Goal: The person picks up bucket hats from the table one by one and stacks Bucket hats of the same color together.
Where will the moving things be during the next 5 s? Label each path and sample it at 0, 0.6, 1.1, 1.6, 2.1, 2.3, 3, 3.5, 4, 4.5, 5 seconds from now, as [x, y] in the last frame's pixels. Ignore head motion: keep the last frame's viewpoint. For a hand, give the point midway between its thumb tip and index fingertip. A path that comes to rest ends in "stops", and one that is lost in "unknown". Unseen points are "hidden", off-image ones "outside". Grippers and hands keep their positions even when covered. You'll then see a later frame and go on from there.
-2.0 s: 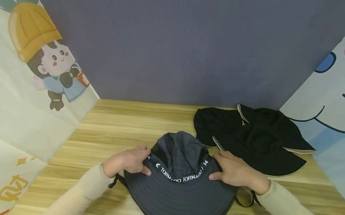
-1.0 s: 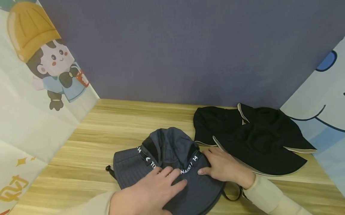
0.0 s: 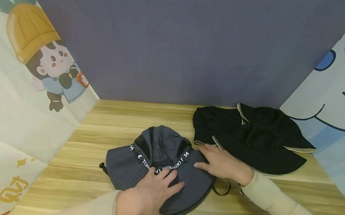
gray bucket hat stack with lettered band: [162, 167] [151, 163] [141, 159] [135, 153] [134, 146] [133, 142] [134, 133] [134, 129] [134, 127] stops
black bucket hat with beige trim: [259, 149] [259, 149] [259, 149] [259, 149] [259, 149] [259, 149] [259, 149] [258, 149] [257, 149] [254, 148] [251, 146]
left hand: [177, 207] [163, 199] [153, 192] [148, 182] [149, 172] [149, 166] [151, 154] [151, 149] [152, 145] [162, 145] [182, 140]
right hand: [198, 157] [217, 147] [233, 136] [252, 132] [268, 136] [273, 137] [284, 139] [285, 142] [282, 149] [276, 144] [269, 139]

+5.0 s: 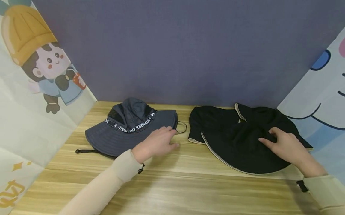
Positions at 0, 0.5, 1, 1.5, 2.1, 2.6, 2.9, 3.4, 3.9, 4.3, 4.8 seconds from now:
black bucket hat with beige trim: [249, 146] [249, 146] [248, 146] [246, 147] [230, 151] [216, 155] [205, 158] [192, 172] [190, 180] stops
left hand: [180, 140] [202, 139] [213, 135] [215, 137] [202, 140] [189, 144] [176, 149] [157, 166] [154, 177] [153, 177] [175, 186]
right hand: [267, 138] [267, 137] [266, 138] [265, 139] [251, 141] [238, 145] [231, 150] [221, 163] [217, 173] [217, 174] [211, 187]

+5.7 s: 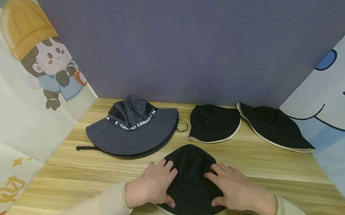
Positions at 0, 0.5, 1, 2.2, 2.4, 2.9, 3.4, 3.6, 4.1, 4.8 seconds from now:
black bucket hat with beige trim: [273, 128] [273, 128] [273, 128] [273, 128] [273, 128] [273, 127] [271, 127] [268, 127] [261, 132] [259, 135]
right hand: [210, 193] [211, 178] [233, 147] [277, 122] [284, 122] [287, 130] [281, 136] [279, 138] [275, 143] [279, 146]

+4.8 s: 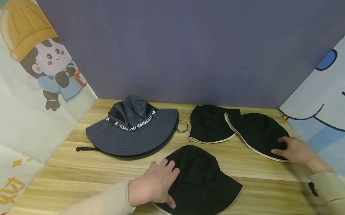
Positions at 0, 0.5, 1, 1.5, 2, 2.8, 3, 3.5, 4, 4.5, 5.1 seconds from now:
black bucket hat with beige trim: [260, 136] [260, 136] [260, 135] [258, 136] [254, 139] [253, 141] [253, 141] [254, 145] [252, 147] [249, 140] [238, 136]
left hand: [177, 193] [189, 177] [204, 148] [222, 129] [232, 128] [227, 135] [229, 130] [231, 131] [227, 135] [222, 126] [210, 123]
right hand: [280, 146] [284, 146] [284, 146] [283, 148] [280, 150] [280, 150] [280, 150] [282, 149] [284, 148] [282, 142] [273, 136]

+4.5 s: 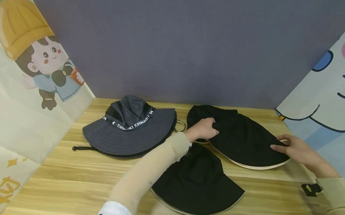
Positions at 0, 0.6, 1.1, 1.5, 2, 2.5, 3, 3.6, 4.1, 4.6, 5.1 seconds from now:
black bucket hat with beige trim: [246, 140] [235, 136] [222, 137] [211, 140] [202, 144] [196, 151] [194, 167] [193, 175] stops
left hand: [220, 126] [207, 123] [192, 128] [181, 131] [170, 137] [162, 146] [156, 161] [159, 172] [158, 174] stops
right hand: [279, 142] [269, 136] [254, 136] [245, 137] [236, 141] [231, 148] [230, 165] [229, 177] [227, 184] stops

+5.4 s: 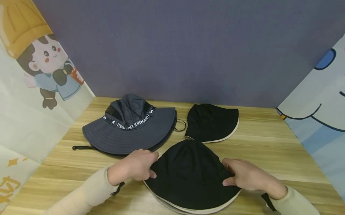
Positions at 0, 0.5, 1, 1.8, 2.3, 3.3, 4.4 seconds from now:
left hand: [155, 173] [155, 176] [166, 178] [170, 182] stops
right hand: [226, 181] [223, 181] [223, 180] [223, 177] [223, 152] [225, 125] unknown

